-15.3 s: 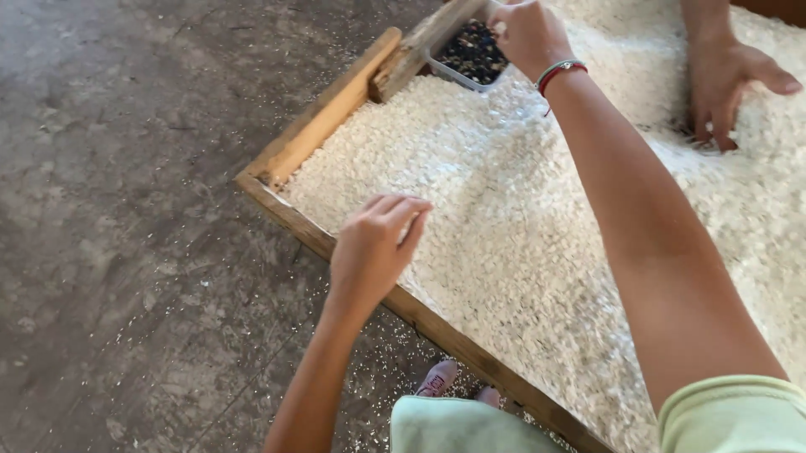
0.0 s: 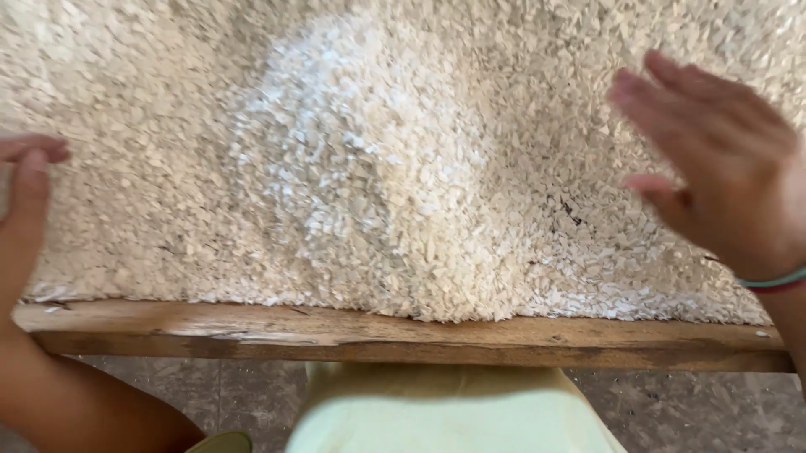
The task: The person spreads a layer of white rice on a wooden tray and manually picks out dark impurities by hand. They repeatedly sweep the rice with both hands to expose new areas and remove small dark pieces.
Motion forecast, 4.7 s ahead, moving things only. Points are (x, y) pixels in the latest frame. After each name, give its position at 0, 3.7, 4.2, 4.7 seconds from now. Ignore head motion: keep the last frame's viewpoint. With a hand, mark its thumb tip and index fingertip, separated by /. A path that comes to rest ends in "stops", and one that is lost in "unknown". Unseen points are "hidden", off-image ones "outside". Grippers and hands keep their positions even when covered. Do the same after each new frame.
left hand: (36, 152)/(66, 150) (403, 41)/outside (246, 25)/outside (401, 41)/outside

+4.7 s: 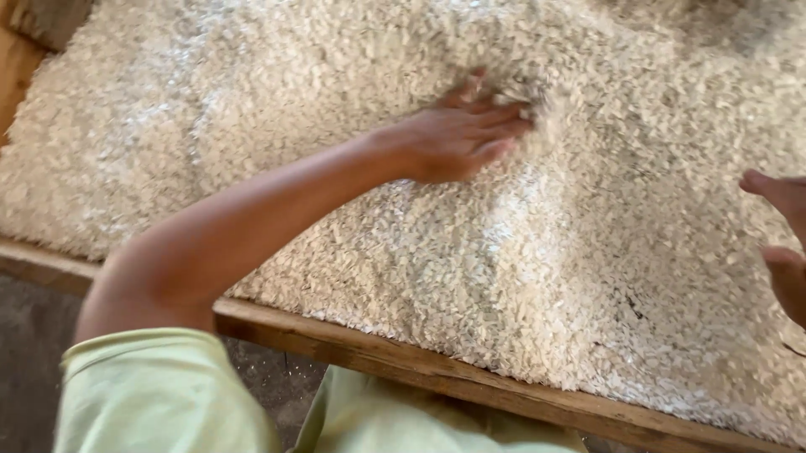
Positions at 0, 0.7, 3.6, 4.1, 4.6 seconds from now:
left hand: (514, 147)/(533, 120) (403, 130)/(430, 93) (364, 293)/(368, 314) (391, 108)/(396, 129) (362, 201)/(384, 159)
right hand: (775, 255)/(752, 174) (569, 158)/(502, 102) unknown

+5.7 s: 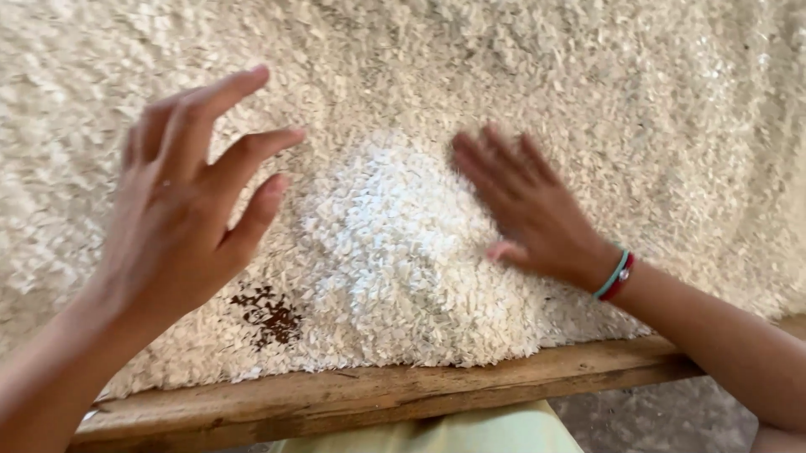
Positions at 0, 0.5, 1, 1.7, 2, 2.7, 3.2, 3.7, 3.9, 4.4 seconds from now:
small clump of white rice flakes: hidden hidden hidden (660, 116) (698, 108) hidden hidden hidden hidden hidden
left hand: (278, 179)/(287, 134) (280, 174)/(290, 135) (268, 154)/(279, 125) (276, 155)/(283, 121) (265, 143)/(272, 114) (255, 132)/(265, 103) (259, 132)/(272, 105) (258, 134)/(273, 106) (260, 138)/(271, 108) (258, 154)/(267, 116)
right hand: (480, 256)/(460, 149) (538, 244)/(536, 143) (626, 139)/(651, 104) (683, 107)/(656, 95) (699, 110)/(696, 91) (622, 169)/(630, 151) (623, 162)/(629, 149) (618, 162)/(626, 151) (649, 142)/(654, 133) (679, 129)/(668, 139)

